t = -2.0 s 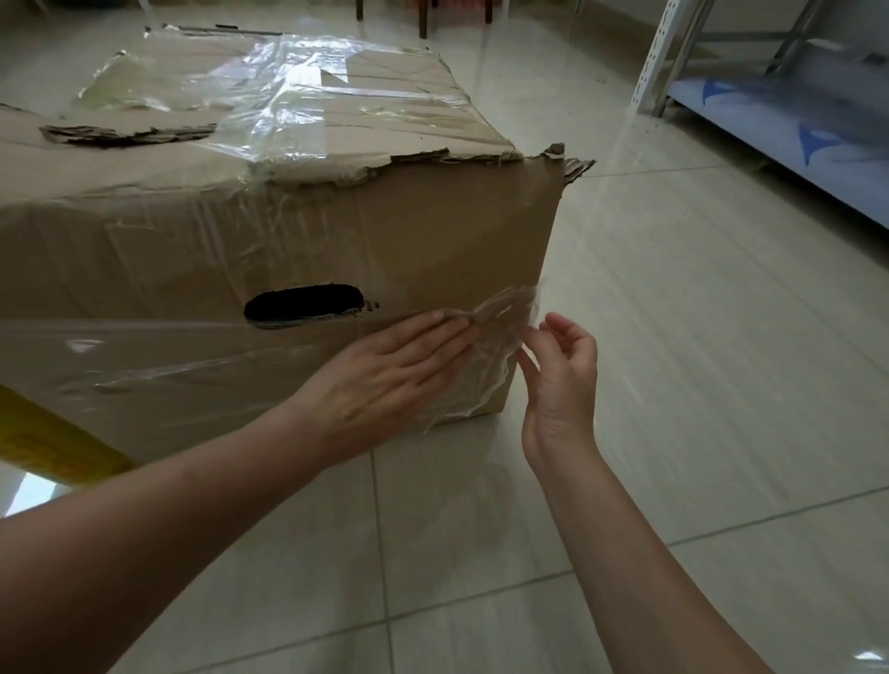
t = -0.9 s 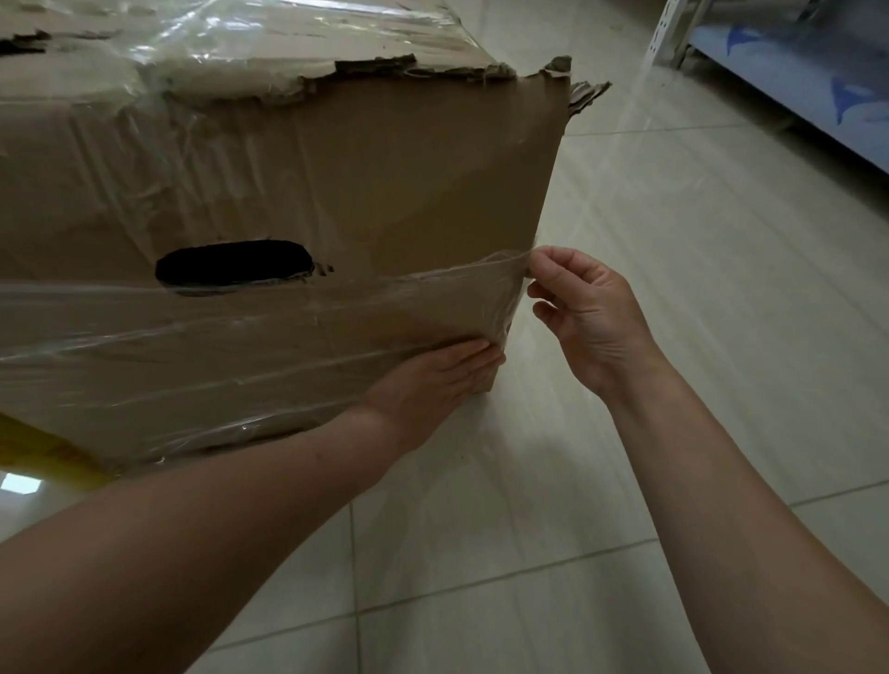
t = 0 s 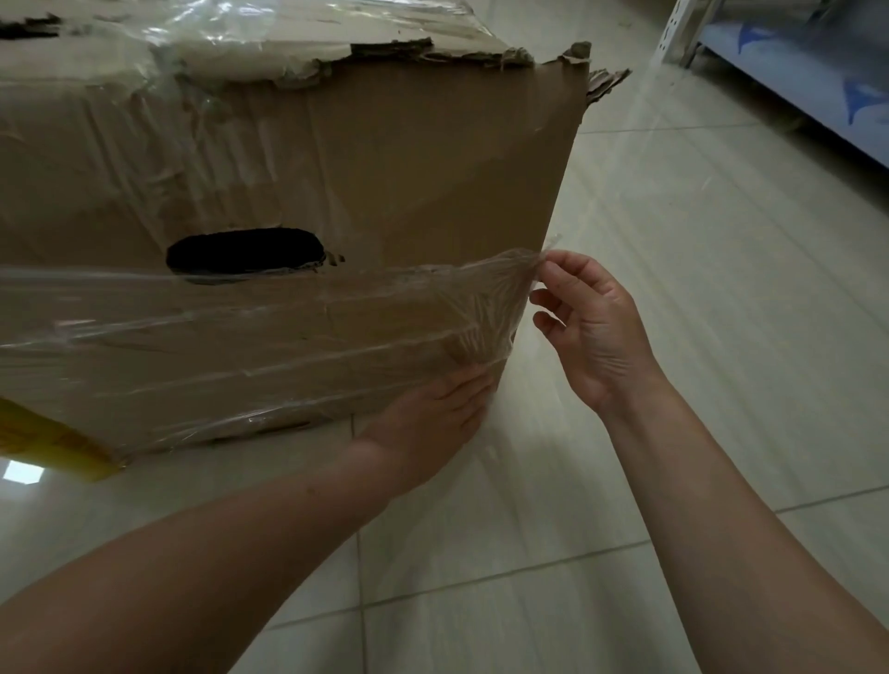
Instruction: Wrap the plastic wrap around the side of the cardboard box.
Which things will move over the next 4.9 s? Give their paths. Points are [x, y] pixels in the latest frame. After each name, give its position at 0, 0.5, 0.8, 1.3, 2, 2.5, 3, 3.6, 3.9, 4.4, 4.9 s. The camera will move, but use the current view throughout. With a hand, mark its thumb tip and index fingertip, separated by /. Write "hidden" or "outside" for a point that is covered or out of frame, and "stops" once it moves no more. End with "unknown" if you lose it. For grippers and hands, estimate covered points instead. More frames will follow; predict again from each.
left hand: [466, 433]/[504, 390] [500, 394]/[543, 347] [481, 396]/[497, 357] [473, 400]/[517, 360] [476, 430]/[509, 397] [531, 356]/[529, 312] [546, 362]/[538, 315] [534, 261]/[561, 233] [515, 305]/[568, 289] [505, 325]/[480, 315] [510, 320]/[503, 312]
right hand: [538, 268]/[542, 260] [550, 267]/[552, 259] [523, 324]/[497, 340] [523, 256]/[507, 263] [531, 260]/[505, 272] [520, 246]/[500, 258] [538, 229]/[510, 245] [602, 338]/[593, 334] [465, 359]/[485, 359] [476, 363]/[483, 375] [466, 388]/[469, 390]

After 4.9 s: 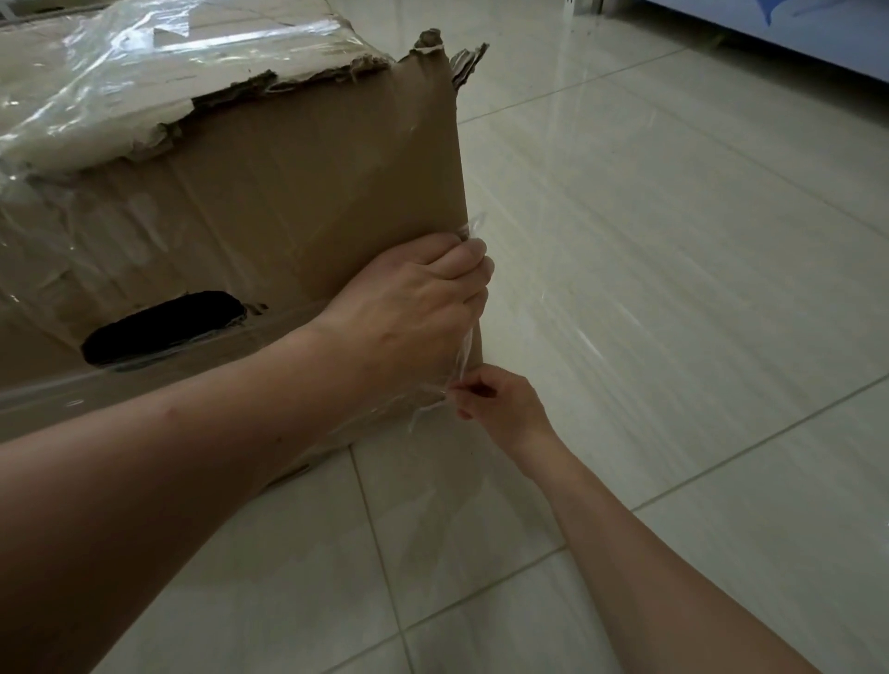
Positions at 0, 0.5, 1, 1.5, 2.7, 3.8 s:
left hand: [458, 317]/[456, 309] [441, 295]/[428, 316] [445, 290]/[463, 294] [436, 288]/[439, 285] [443, 291]/[452, 276] unknown
right hand: [448, 391]/[449, 392] [499, 393]/[493, 392] [426, 389]/[436, 394] [462, 432]/[476, 437] [494, 431]/[499, 426] [444, 376]/[467, 364]

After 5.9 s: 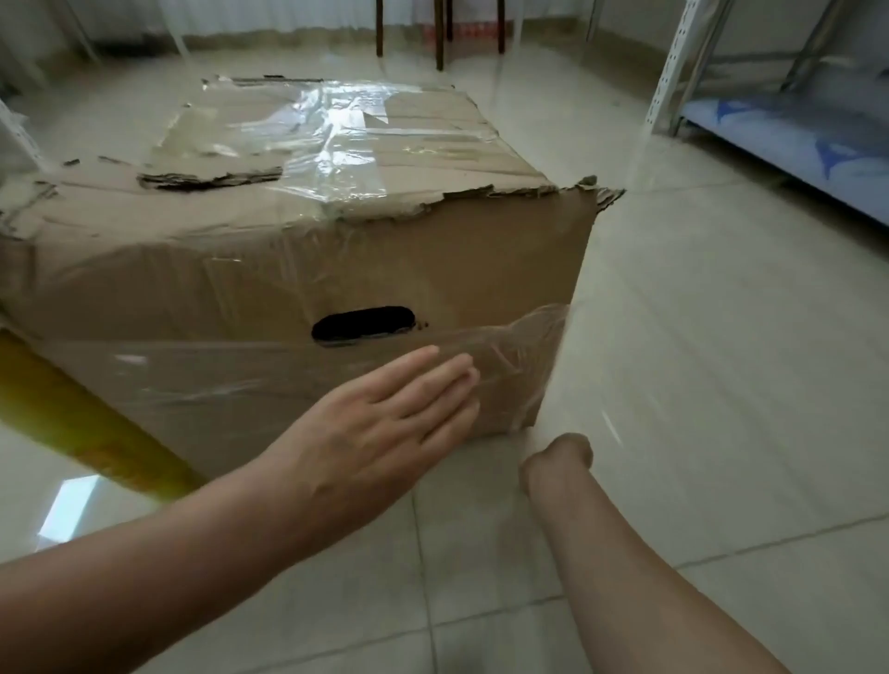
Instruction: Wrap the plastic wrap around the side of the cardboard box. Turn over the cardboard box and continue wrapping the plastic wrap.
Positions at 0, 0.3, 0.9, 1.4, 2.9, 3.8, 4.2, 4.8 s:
yellow roll of plastic wrap: [76, 424] [76, 424] [76, 424] [76, 424] outside outside outside [0, 283]
left hand: [404, 426]/[445, 393] [177, 561]/[220, 508] [19, 578]/[19, 519] [58, 438]/[30, 382] outside outside outside outside
right hand: [540, 488]/[549, 463] [451, 436]/[439, 451] [202, 455]/[239, 448] outside [272, 449]/[255, 483] outside outside/[9, 303] [1, 279]/outside

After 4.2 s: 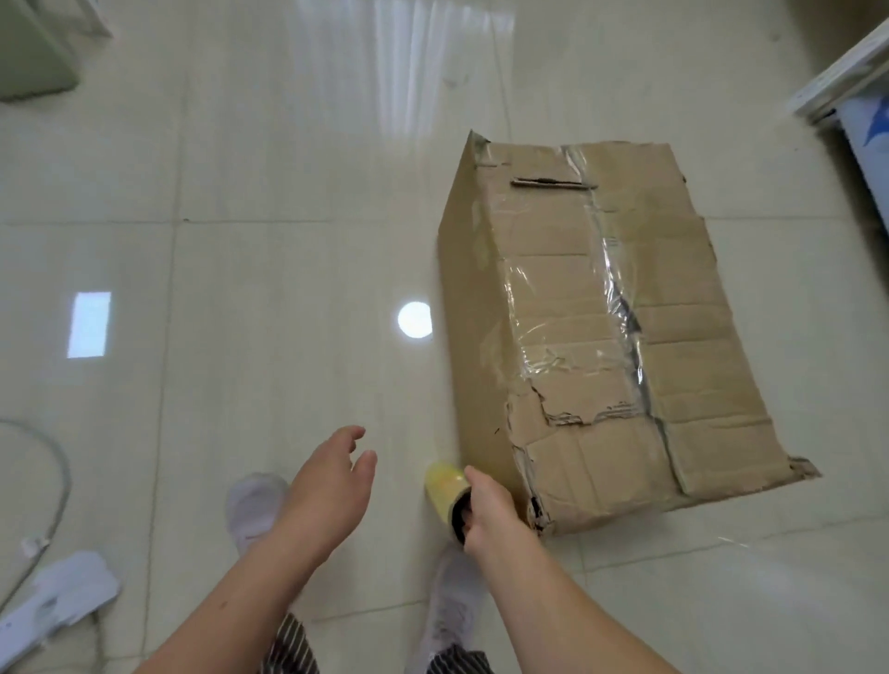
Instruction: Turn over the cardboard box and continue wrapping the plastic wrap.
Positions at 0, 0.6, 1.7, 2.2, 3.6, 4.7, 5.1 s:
yellow roll of plastic wrap: [451, 497] [451, 471] [434, 439] [421, 446] [401, 431] [414, 360] [413, 351]
left hand: [368, 442]/[360, 419] [383, 425]/[386, 407] [431, 413]/[437, 410] [413, 418]/[412, 415] [382, 410]/[386, 402] [394, 341]/[393, 334] [393, 329]/[393, 323]
right hand: [457, 466]/[456, 480] [450, 467]/[440, 475] [427, 482]/[426, 484] [436, 429]/[444, 427] [461, 485]/[453, 472] [438, 348]/[437, 358] [436, 353]/[437, 359]

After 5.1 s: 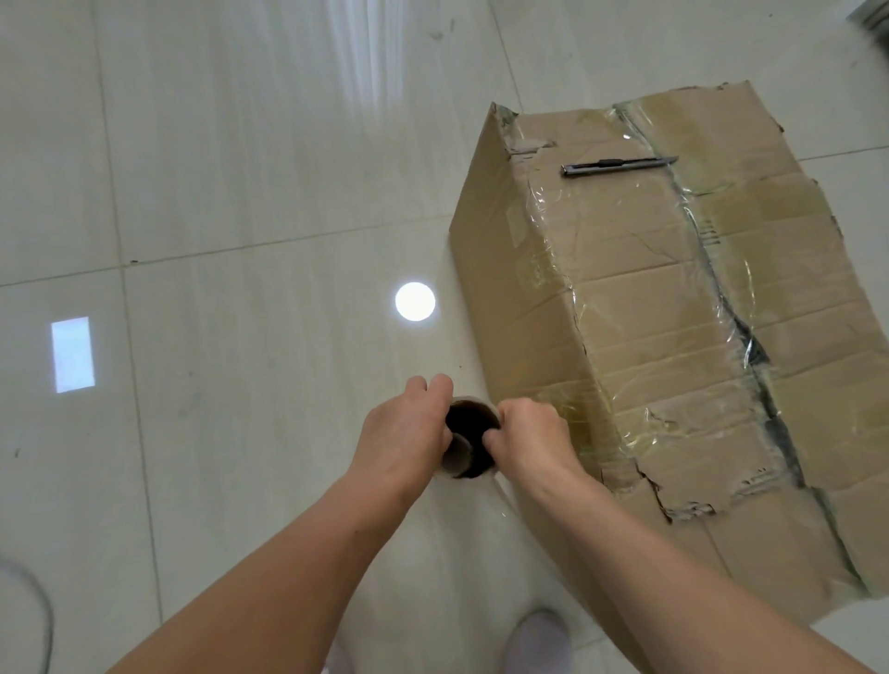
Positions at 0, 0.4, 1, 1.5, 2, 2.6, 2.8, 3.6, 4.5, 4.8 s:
yellow roll of plastic wrap: [468, 438] [446, 397] [426, 352] [441, 339] [436, 281] [439, 244] [425, 209] [424, 191] [427, 133] [421, 138]
left hand: [436, 412]/[436, 408] [409, 375]/[408, 368] [395, 322]/[394, 312] [401, 312]/[406, 301] [401, 255]/[402, 243] [409, 216]/[408, 206] [391, 186]/[391, 176] [399, 154]/[398, 143] [395, 101]/[398, 92] [390, 103]/[394, 92]
right hand: [496, 429]/[496, 434] [459, 363]/[455, 342] [446, 313]/[433, 314] [473, 329]/[475, 316] [451, 236]/[450, 225] [464, 212]/[460, 198] [432, 176]/[431, 147] [441, 146]/[435, 139] [440, 93]/[435, 82] [437, 123]/[459, 116]

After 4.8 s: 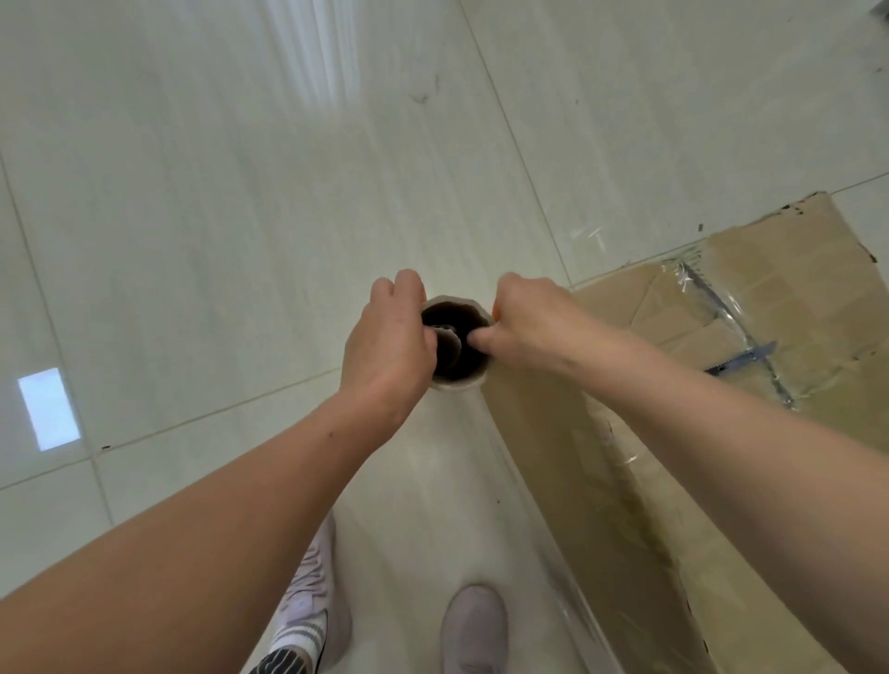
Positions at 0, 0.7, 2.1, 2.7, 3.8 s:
yellow roll of plastic wrap: [453, 342] [471, 276] [562, 233] [571, 238] [572, 253]
left hand: [413, 321]/[416, 305] [436, 242]/[440, 228] [551, 192]/[547, 190] [571, 202]/[563, 188] [515, 378]/[494, 348]
right hand: [475, 332]/[502, 321] [489, 247]/[506, 233] [596, 223]/[604, 209] [604, 226]/[606, 223] [528, 568]/[538, 535]

